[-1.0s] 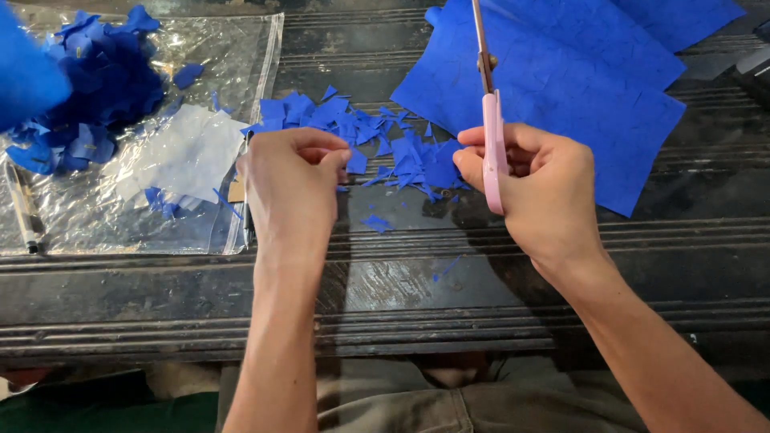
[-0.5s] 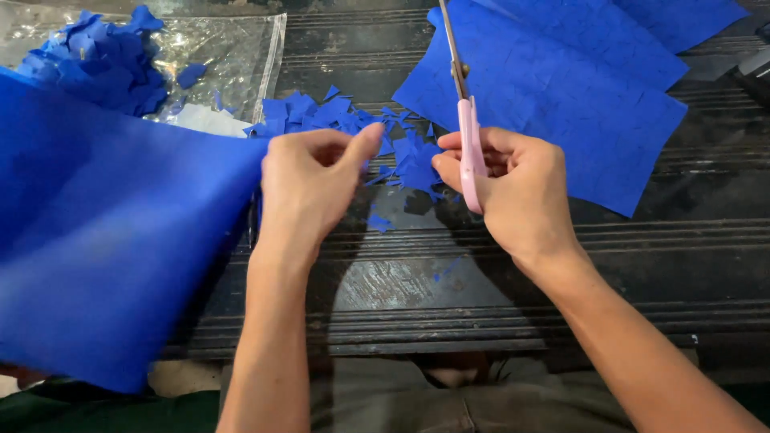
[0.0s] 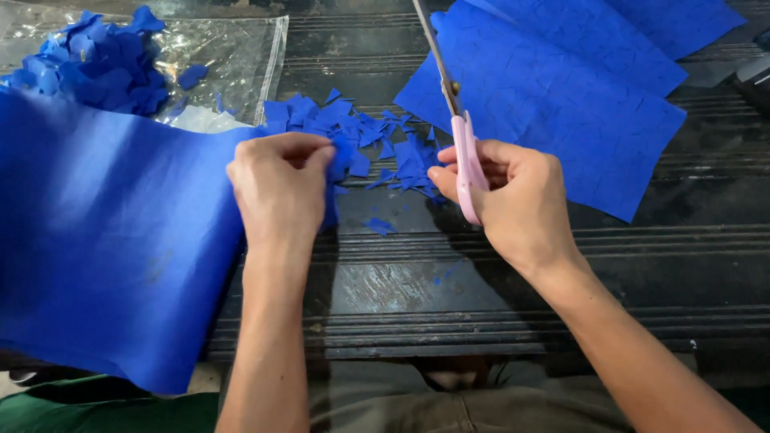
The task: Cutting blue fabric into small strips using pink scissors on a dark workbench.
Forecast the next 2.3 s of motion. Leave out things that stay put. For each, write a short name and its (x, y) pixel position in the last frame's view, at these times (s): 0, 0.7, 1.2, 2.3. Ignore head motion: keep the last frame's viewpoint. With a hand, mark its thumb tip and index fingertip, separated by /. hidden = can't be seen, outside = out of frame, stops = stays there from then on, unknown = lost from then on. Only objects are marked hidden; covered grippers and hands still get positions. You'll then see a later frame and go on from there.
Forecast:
pink-handled scissors: (458, 120) (494, 129) (483, 135) (444, 127)
small blue fabric scrap: (410, 159) (408, 165) (404, 162) (367, 147)
left hand: (324, 153)/(332, 146) (421, 170)/(414, 150) (389, 156)/(394, 146) (350, 148)/(352, 144)
right hand: (431, 175)/(438, 164) (469, 178)/(494, 196) (472, 185)/(485, 192) (457, 198)/(455, 182)

